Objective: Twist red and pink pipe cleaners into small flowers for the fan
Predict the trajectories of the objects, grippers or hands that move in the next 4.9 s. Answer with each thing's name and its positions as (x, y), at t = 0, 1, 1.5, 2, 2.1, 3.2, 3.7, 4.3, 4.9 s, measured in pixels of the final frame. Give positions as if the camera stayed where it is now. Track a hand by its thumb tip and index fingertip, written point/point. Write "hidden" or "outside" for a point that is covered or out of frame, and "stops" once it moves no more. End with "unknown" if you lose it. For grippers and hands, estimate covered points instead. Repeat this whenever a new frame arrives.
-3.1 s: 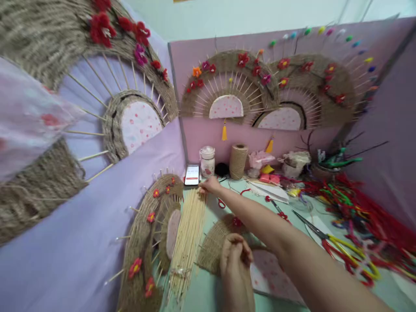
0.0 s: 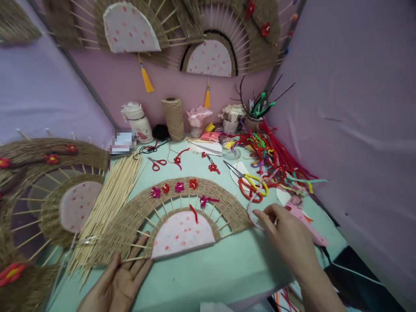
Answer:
light pink pipe cleaner: (252, 208) (258, 196) (271, 144) hidden hidden (270, 134) (259, 141) (241, 154) (241, 154)
left hand: (120, 251)/(126, 235) (119, 255)/(128, 235) (123, 271)/(131, 248) (122, 281)/(131, 256) (122, 283)/(131, 257) (115, 289)/(124, 262) (101, 302)/(124, 266) (141, 285)/(156, 266) (191, 203)/(195, 199)
right hand: (254, 211)/(263, 219) (284, 168)/(285, 177) (280, 116)/(276, 122) (262, 130)/(261, 127) (258, 135)/(258, 133) (294, 141)/(297, 140) unknown

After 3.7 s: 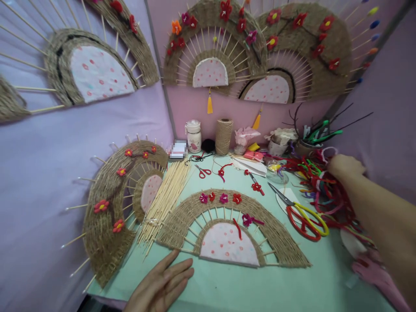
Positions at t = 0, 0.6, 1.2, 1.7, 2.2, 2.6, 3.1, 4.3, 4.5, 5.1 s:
light pink pipe cleaner: (343, 168) (327, 176) (327, 176) (327, 176) (327, 176) hidden hidden hidden hidden hidden
magenta pipe cleaner flower: (248, 220) (248, 220) (247, 211) (242, 213) (241, 211) (236, 201) (228, 196) (230, 196) stops
left hand: (171, 270)/(176, 250) (206, 269)/(213, 259) (243, 213)/(246, 211) (249, 215)/(243, 209) (247, 217)/(244, 210) (242, 207)/(238, 203) (230, 202)/(229, 199) (232, 202)/(230, 199) stops

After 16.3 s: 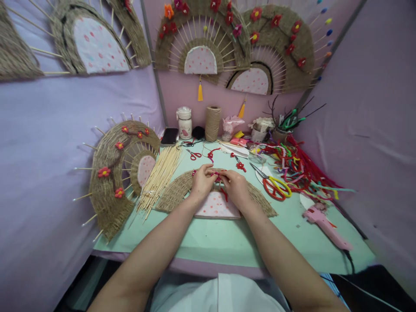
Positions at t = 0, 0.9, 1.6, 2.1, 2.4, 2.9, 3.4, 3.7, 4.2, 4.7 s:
left hand: (219, 176)/(214, 166) (218, 175)/(213, 162) (219, 177)/(218, 164) (218, 175)/(216, 163) (218, 175)/(216, 164) (219, 170)/(219, 170) (221, 174)/(220, 173) (219, 175)/(219, 173) (218, 174)/(220, 172) (214, 171)/(219, 169)

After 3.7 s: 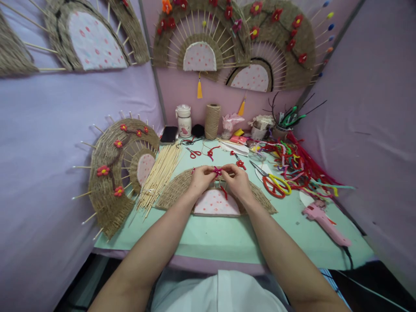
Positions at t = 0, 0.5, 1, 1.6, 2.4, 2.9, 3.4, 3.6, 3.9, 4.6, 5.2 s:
right hand: (223, 171)/(221, 170) (224, 170)/(220, 171) (224, 170)/(221, 169) (224, 169)/(221, 168) (224, 171)/(221, 172) (226, 171)/(223, 172) (224, 170)/(226, 169) (226, 166)/(227, 167) (223, 170)/(219, 170) (231, 165)/(226, 165) (225, 168)/(224, 171)

